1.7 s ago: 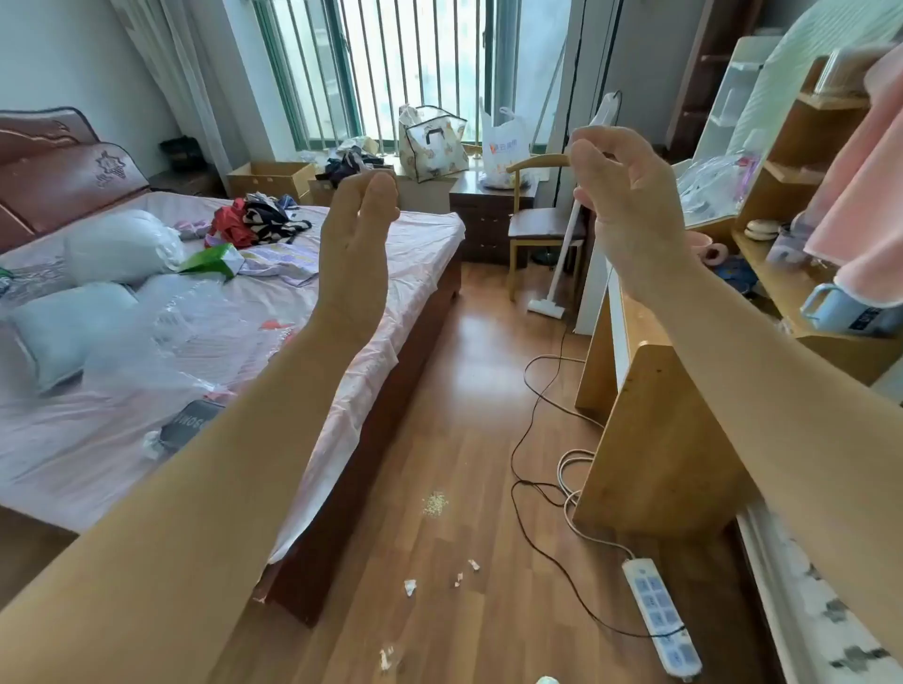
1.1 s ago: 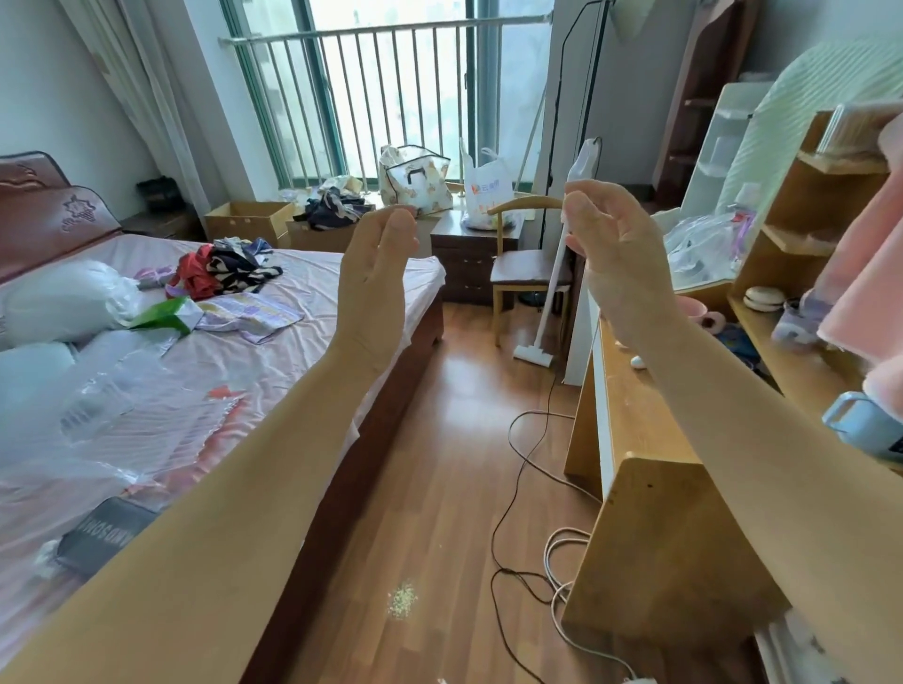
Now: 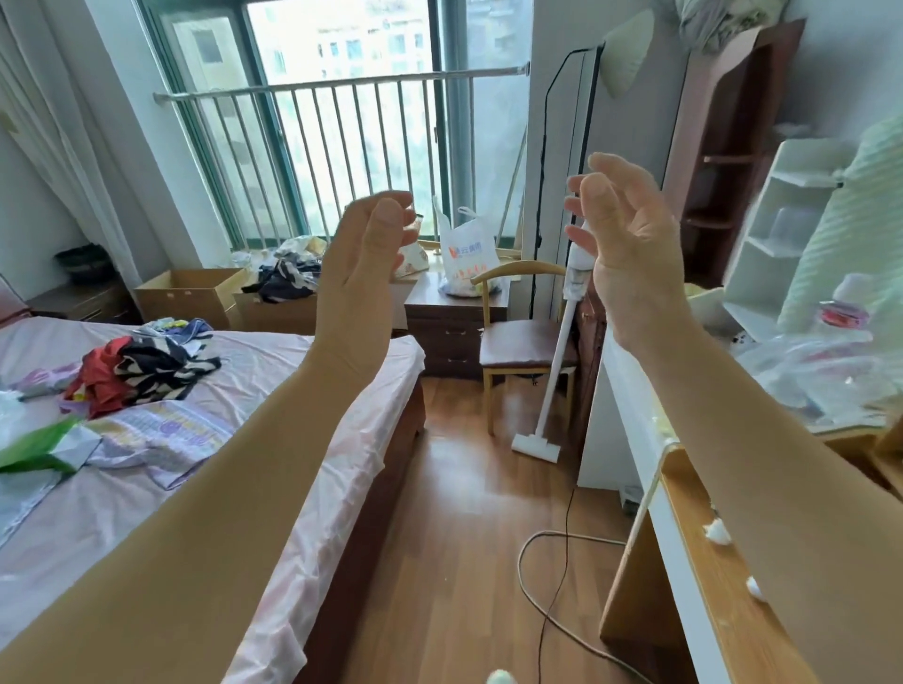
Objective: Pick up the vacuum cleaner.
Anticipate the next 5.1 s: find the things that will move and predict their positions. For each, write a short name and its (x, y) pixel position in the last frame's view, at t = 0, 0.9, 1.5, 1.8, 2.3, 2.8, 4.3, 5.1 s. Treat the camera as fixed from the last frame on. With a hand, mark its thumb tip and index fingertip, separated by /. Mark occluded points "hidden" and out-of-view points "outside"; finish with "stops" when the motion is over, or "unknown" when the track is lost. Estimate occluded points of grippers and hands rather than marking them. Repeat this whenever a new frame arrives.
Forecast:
white stick vacuum cleaner: (576, 286) (576, 286) (576, 286) (576, 286) (576, 286) (576, 286) (559, 325) (539, 352)
left hand: (387, 205)/(418, 201) (485, 128)/(496, 128) (473, 132)/(487, 132) (503, 138)/(514, 138) (538, 146)/(549, 150) (548, 169)/(558, 172) (545, 232)/(540, 239) (502, 261)/(504, 259)
right hand: (584, 184)/(587, 164) (562, 123)/(566, 118) (529, 126)/(532, 121) (550, 129)/(556, 126) (572, 152)/(585, 151) (578, 182)/(589, 183) (548, 222)/(551, 238) (529, 276)/(524, 289)

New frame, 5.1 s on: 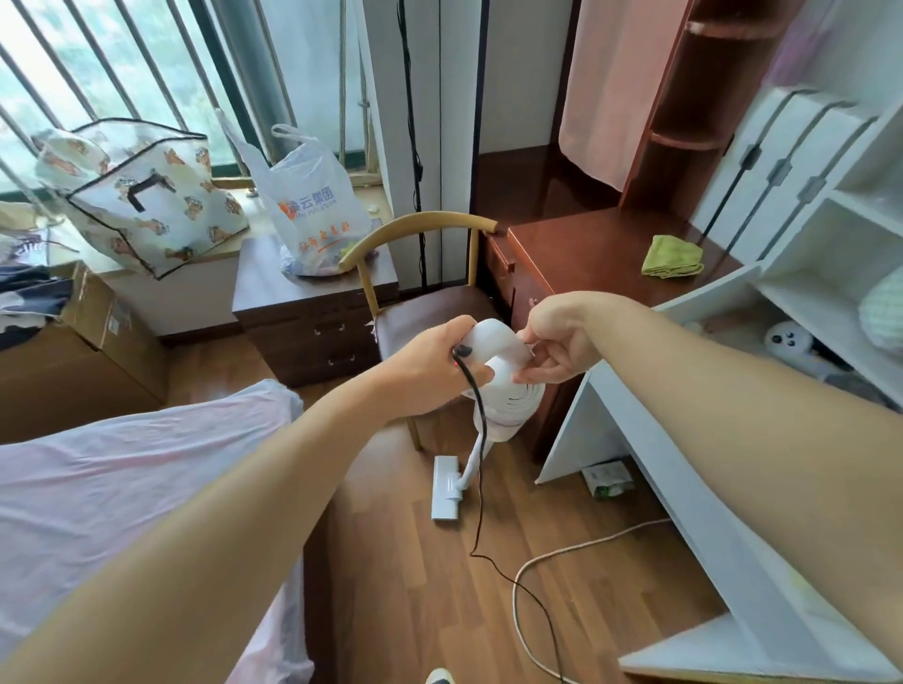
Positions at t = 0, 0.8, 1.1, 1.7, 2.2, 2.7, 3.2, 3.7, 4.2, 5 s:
white stick vacuum cleaner: (502, 395) (520, 455) (529, 471) (515, 474) (502, 494) (483, 514) (467, 550) (478, 549) (480, 551) (493, 588)
left hand: (495, 368)/(487, 349) (584, 511)/(572, 478) (588, 538)/(584, 516) (568, 531)/(558, 497) (533, 548)/(548, 550) (534, 559)/(511, 559) (511, 599)/(478, 589) (532, 596)/(497, 583) (494, 555)/(488, 570) (500, 637)/(481, 620)
right hand: (521, 343)/(516, 370) (578, 451)/(559, 463) (561, 469)/(584, 500) (530, 453)/(563, 495) (525, 489)/(528, 513) (487, 506)/(488, 545) (466, 525)/(457, 553) (466, 521)/(472, 544) (469, 521)/(470, 541) (486, 559)/(494, 585)

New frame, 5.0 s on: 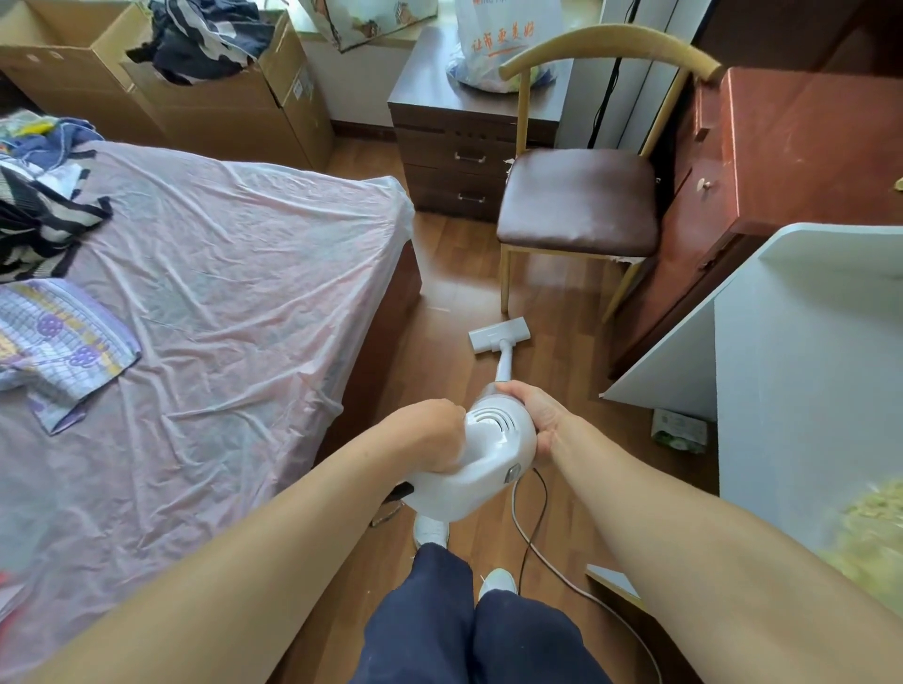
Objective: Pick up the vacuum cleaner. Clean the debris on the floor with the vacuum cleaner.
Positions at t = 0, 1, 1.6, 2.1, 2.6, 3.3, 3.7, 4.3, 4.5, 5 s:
white stick vacuum cleaner: (494, 430) (382, 337) (391, 324) (396, 405) (506, 419) (507, 426) (510, 385) (518, 423) (525, 395) (559, 328)
left hand: (453, 431)/(450, 418) (309, 321)/(327, 333) (340, 322)/(342, 306) (356, 421)/(341, 405) (519, 430)/(479, 444) (545, 439)/(549, 449) (548, 389)/(538, 407) (550, 426)/(547, 437) (554, 391)/(552, 400) (595, 315)/(593, 320)
right hand: (489, 389)/(484, 411) (385, 315)/(386, 328) (375, 321)/(386, 342) (367, 412)/(395, 429) (480, 453)/(504, 453) (491, 476)/(501, 463) (501, 435)/(506, 426) (512, 479)/(520, 468) (515, 452)/(525, 436) (553, 374)/(556, 374)

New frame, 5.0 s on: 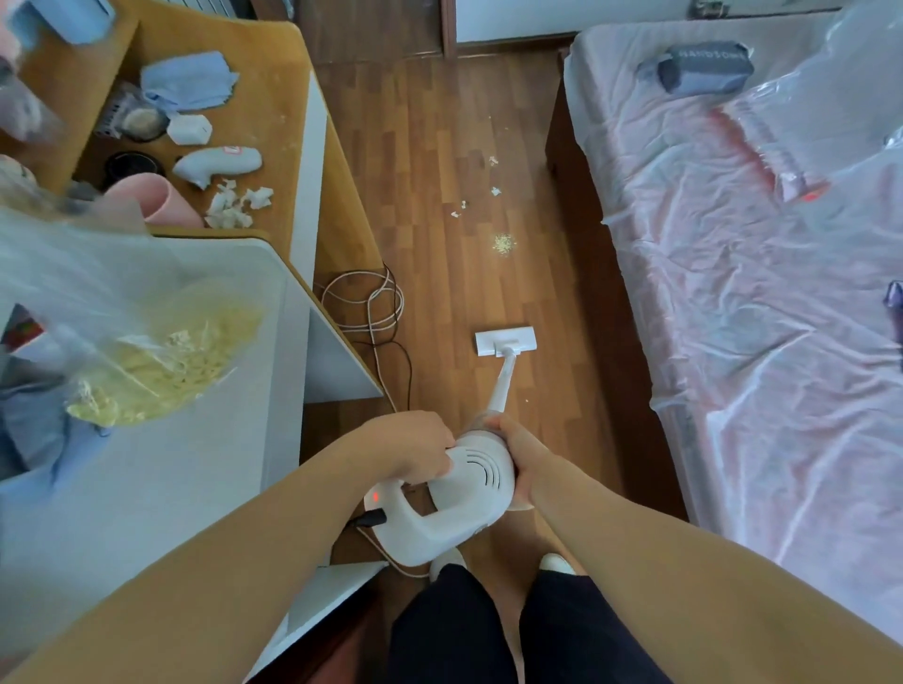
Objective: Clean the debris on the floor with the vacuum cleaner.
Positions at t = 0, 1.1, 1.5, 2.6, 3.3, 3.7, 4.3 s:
white stick vacuum cleaner: (476, 472) outside (493, 649) (554, 324) (555, 292) (540, 266) (515, 222)
left hand: (447, 458)/(445, 470) outside (471, 667)/(481, 640) (544, 295)/(539, 310) (546, 260)/(545, 272) (528, 233)/(525, 248) (501, 188)/(500, 204)
right hand: (467, 424)/(460, 451) (527, 626)/(512, 664) (477, 564)/(472, 596) (535, 294)/(527, 329) (538, 270)/(535, 303) (525, 245)/(521, 277) (505, 203)/(500, 231)

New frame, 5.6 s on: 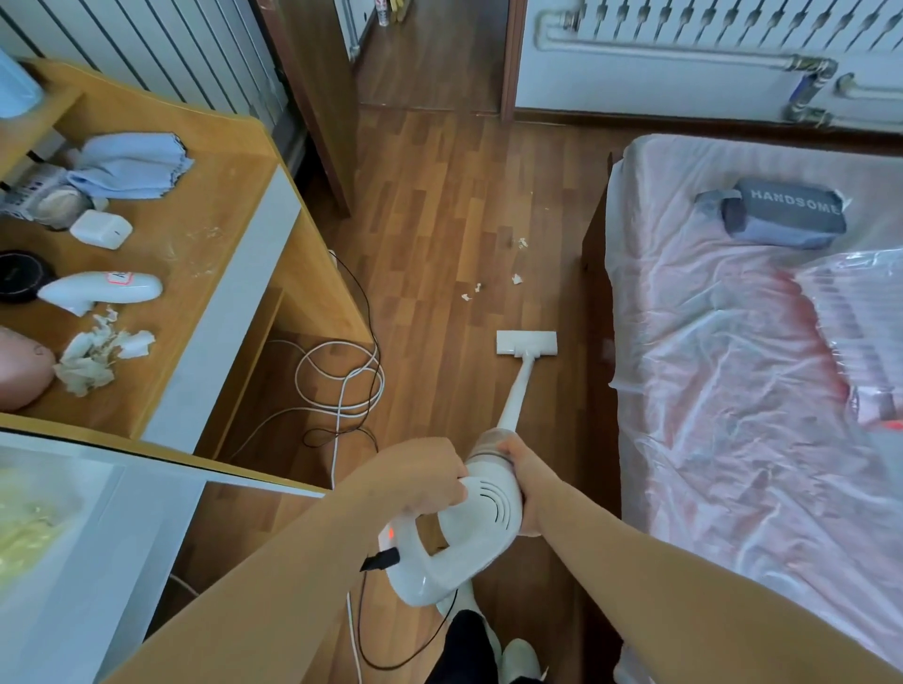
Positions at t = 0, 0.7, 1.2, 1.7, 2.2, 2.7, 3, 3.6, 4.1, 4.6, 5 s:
white stick vacuum cleaner: (484, 501) (364, 474) (353, 447) (364, 433) (381, 398) (392, 366) (412, 341) (387, 363) (460, 334) (484, 307) (479, 293)
left hand: (458, 479)/(453, 486) (327, 454)/(338, 458) (316, 418)/(328, 425) (326, 402)/(343, 404) (353, 368)/(367, 368) (366, 329)/(380, 333) (389, 304)/(397, 304) (369, 314)/(384, 320) (448, 295)/(449, 306) (471, 273)/(462, 285) (462, 259)/(463, 270)
right hand: (487, 445)/(474, 477) (370, 420)/(380, 442) (352, 400)/(366, 424) (365, 388)/(385, 413) (382, 358)/(399, 384) (400, 329)/(409, 360) (413, 308)/(421, 337) (402, 326)/(408, 360) (468, 302)/(463, 328) (488, 280)/(484, 308) (483, 265)/(486, 290)

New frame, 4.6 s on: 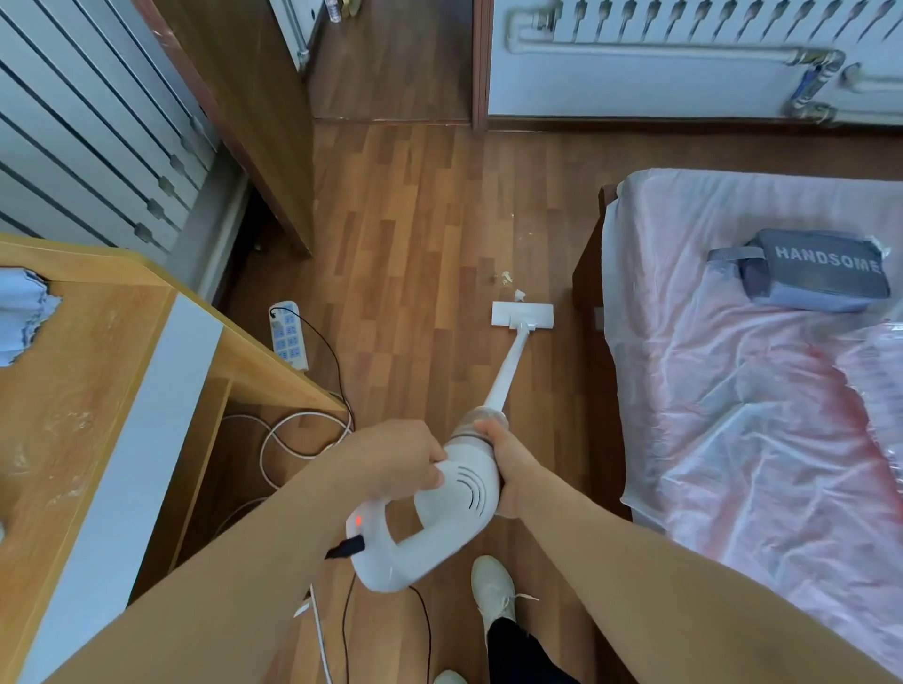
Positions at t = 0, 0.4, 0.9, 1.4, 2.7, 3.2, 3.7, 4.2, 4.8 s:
white stick vacuum cleaner: (463, 482) (455, 459) (465, 451) (420, 564) (358, 431) (381, 368) (380, 404) (356, 434) (424, 327)
left hand: (440, 468)/(430, 478) (427, 446)/(430, 452) (442, 432)/(436, 431) (391, 561)/(406, 538) (322, 420)/(330, 410) (356, 351)/(357, 347) (350, 388)/(354, 381) (318, 414)/(332, 403) (401, 297)/(416, 298)
right hand: (466, 425)/(465, 447) (458, 402)/(465, 419) (471, 401)/(478, 423) (437, 495)/(440, 516) (337, 394)/(358, 401) (364, 334)/(382, 346) (374, 356)/(391, 379) (356, 383)/(386, 405) (431, 292)/(443, 314)

